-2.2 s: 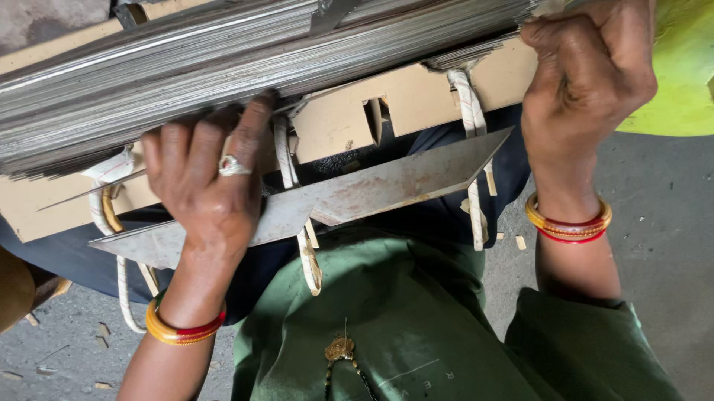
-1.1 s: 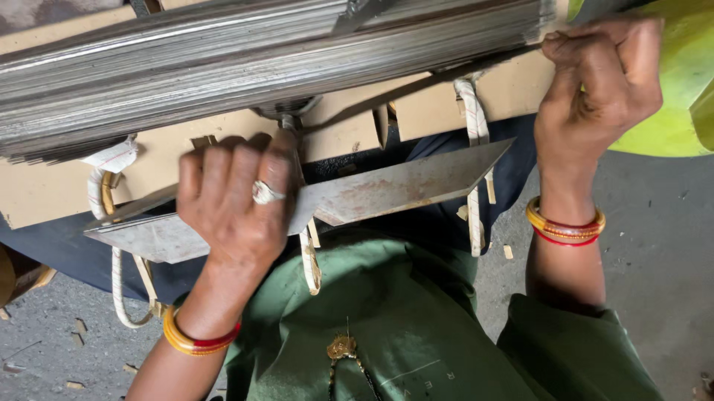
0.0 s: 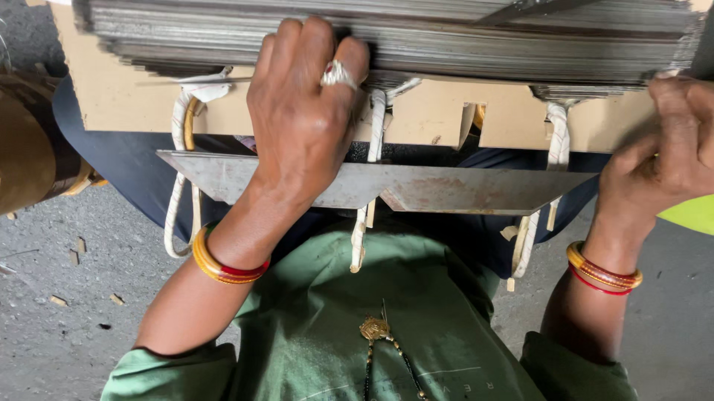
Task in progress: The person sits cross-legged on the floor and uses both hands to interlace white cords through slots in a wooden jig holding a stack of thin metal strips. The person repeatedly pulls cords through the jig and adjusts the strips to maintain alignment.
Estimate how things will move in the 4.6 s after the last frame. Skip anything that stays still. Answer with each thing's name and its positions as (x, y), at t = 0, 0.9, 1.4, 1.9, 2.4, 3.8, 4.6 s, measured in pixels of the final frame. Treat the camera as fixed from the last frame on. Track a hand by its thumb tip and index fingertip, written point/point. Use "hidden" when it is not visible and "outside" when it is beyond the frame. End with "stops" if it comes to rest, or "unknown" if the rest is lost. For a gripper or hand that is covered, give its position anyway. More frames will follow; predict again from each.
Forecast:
notched grey metal strip with rust spots: (379, 184) (379, 184) (379, 184) (379, 184) (379, 184) (382, 180) (356, 76)
left hand: (351, 84)/(352, 63) (345, 84)/(358, 55) (347, 71)/(352, 46) (234, 81)/(235, 76) (243, 94)/(239, 79) (286, 182)/(288, 168) (95, 76)/(103, 54)
right hand: (661, 134)/(653, 96) (674, 136)/(652, 100) (656, 131)/(641, 99) (578, 119)/(554, 89) (572, 130)/(541, 96) (438, 187)/(450, 169) (442, 103)/(448, 87)

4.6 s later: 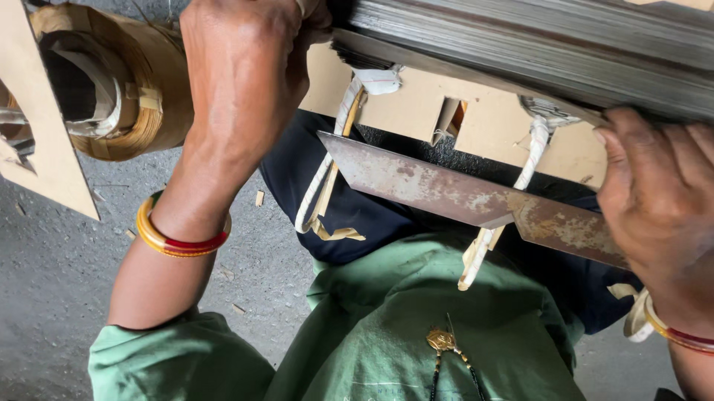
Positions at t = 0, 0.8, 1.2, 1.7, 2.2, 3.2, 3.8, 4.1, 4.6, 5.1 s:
notched grey metal strip with rust spots: (547, 101) (556, 120) (569, 107) (576, 106) (568, 103) (554, 103) hidden hidden hidden hidden
left hand: (291, 53)/(310, 35) (283, 51)/(298, 32) (324, 50)/(329, 52) (465, 93)/(488, 64) (526, 111)/(547, 96) (406, 78)/(409, 77) (427, 140)/(432, 131) (483, 227)/(495, 171) (479, 228)/(487, 173) (476, 214)/(509, 198)
right hand: (614, 144)/(623, 129) (617, 157)/(619, 135) (637, 141)/(665, 138) (635, 129)/(660, 131) (640, 112)/(655, 137) (692, 165)/(670, 153) (591, 188)/(620, 175) (514, 230)/(554, 188) (515, 229)/(545, 190) (531, 226)/(560, 217)

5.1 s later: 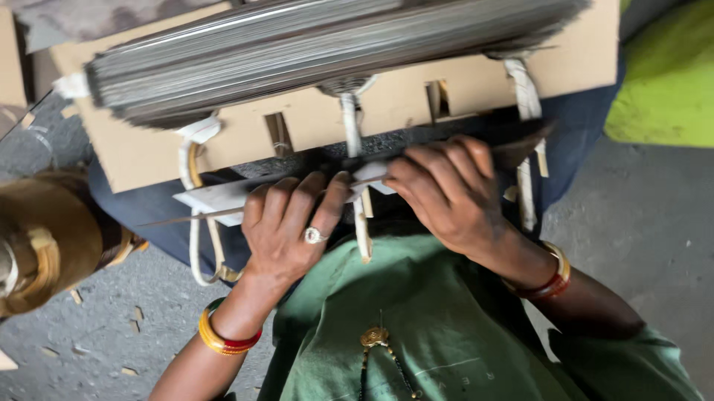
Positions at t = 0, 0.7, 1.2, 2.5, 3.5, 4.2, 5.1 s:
rusty notched metal strip: (363, 183) (360, 89) (357, 109) (351, 114) (359, 95) (364, 113) (314, 154)
left hand: (337, 195)/(341, 170) (323, 102)/(339, 77) (288, 148)/(287, 137) (305, 146)/(301, 130) (331, 112)/(331, 94) (333, 137)/(327, 131) (260, 206)/(253, 190)
right hand: (391, 182)/(398, 163) (587, 27)/(583, 23) (549, 76)/(582, 35) (560, 66)/(571, 52) (595, 20)/(593, 23) (585, 45)/(606, 34) (474, 105)/(493, 53)

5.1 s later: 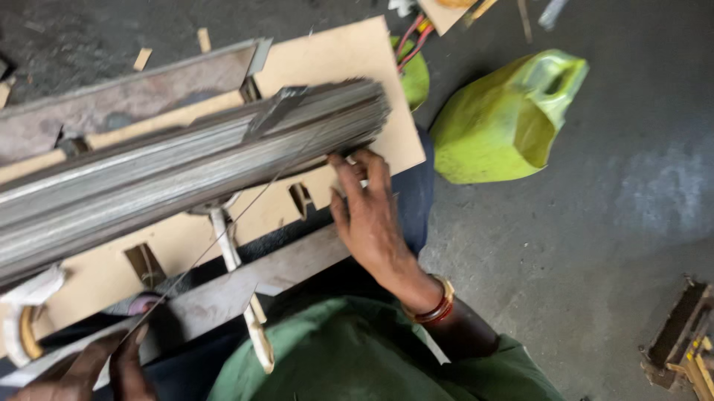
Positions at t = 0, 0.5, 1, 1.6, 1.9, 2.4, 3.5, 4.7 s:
rusty notched metal strip: (195, 264) (187, 290) (219, 268) (226, 221) (228, 218) (238, 203) (214, 199) (208, 197)
left hand: (136, 342)/(124, 325) (145, 354)/(126, 347) (181, 300)/(175, 295) (199, 266)/(196, 245) (209, 253)/(199, 238) (219, 235)/(221, 209) (171, 227)/(163, 217) (86, 258)/(77, 248)
right hand: (334, 194)/(335, 156) (325, 200)/(334, 157) (334, 193)/(353, 160) (382, 129)/(394, 130) (382, 131)/(398, 126) (378, 131)/(401, 128) (383, 141)/(390, 146) (376, 153)/(363, 150)

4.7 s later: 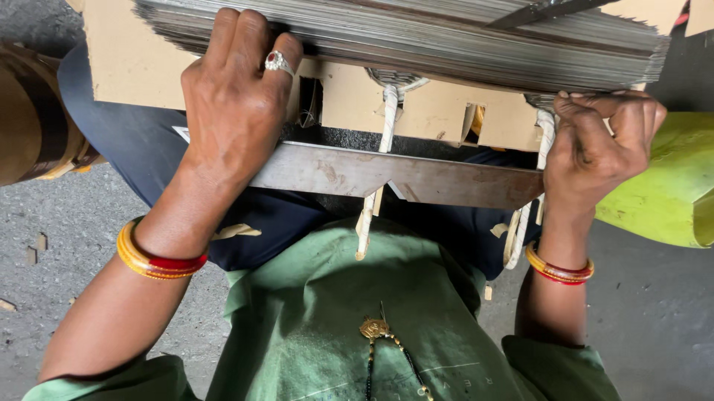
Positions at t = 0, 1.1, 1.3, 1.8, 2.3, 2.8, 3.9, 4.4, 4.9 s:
notched grey-brown metal strip: (387, 173) (391, 168) (391, 166) (401, 175) (386, 105) (382, 69) (381, 80) (478, 109) (440, 130)
left hand: (281, 61)/(285, 46) (375, 195)/(362, 144) (374, 197)/(358, 146) (326, 185)/(335, 166) (145, 39)/(131, 35) (115, 31)/(100, 23) (110, 31)/(115, 9) (133, 46)/(101, 34) (188, 58)/(161, 35)
right hand: (568, 122)/(561, 110) (404, 190)/(416, 149) (401, 181)/(417, 147) (426, 179)/(449, 172) (426, 117)/(434, 108) (417, 88)/(426, 70) (394, 85)/(406, 70) (506, 135)/(508, 122) (459, 149)/(467, 142)

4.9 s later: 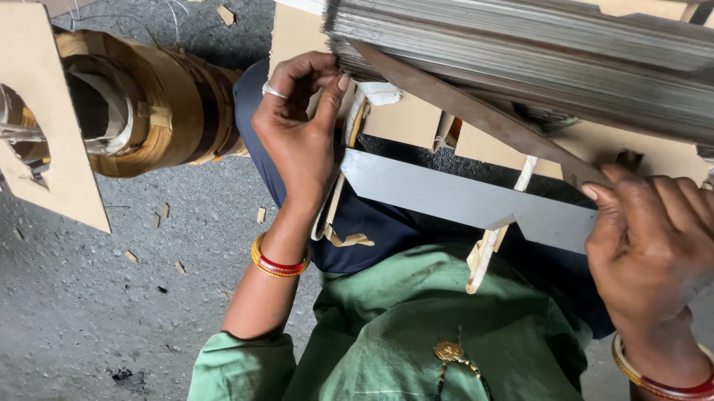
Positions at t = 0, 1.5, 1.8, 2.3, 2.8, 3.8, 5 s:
notched grey-brown metal strip: (580, 173) (561, 130) (547, 121) (551, 117) (564, 110) (574, 112) (550, 109)
left hand: (344, 81)/(329, 60) (339, 64)/(327, 74) (338, 69)/(328, 76) (348, 88)/(334, 71) (368, 76)/(371, 75) (545, 112)/(565, 92) (369, 77)/(372, 78)
right hand: (602, 197)/(612, 190) (588, 155)/(603, 151) (579, 142)/(592, 133) (589, 136)/(603, 131) (627, 132)/(639, 140) (623, 112)/(639, 135) (656, 133)/(645, 138)

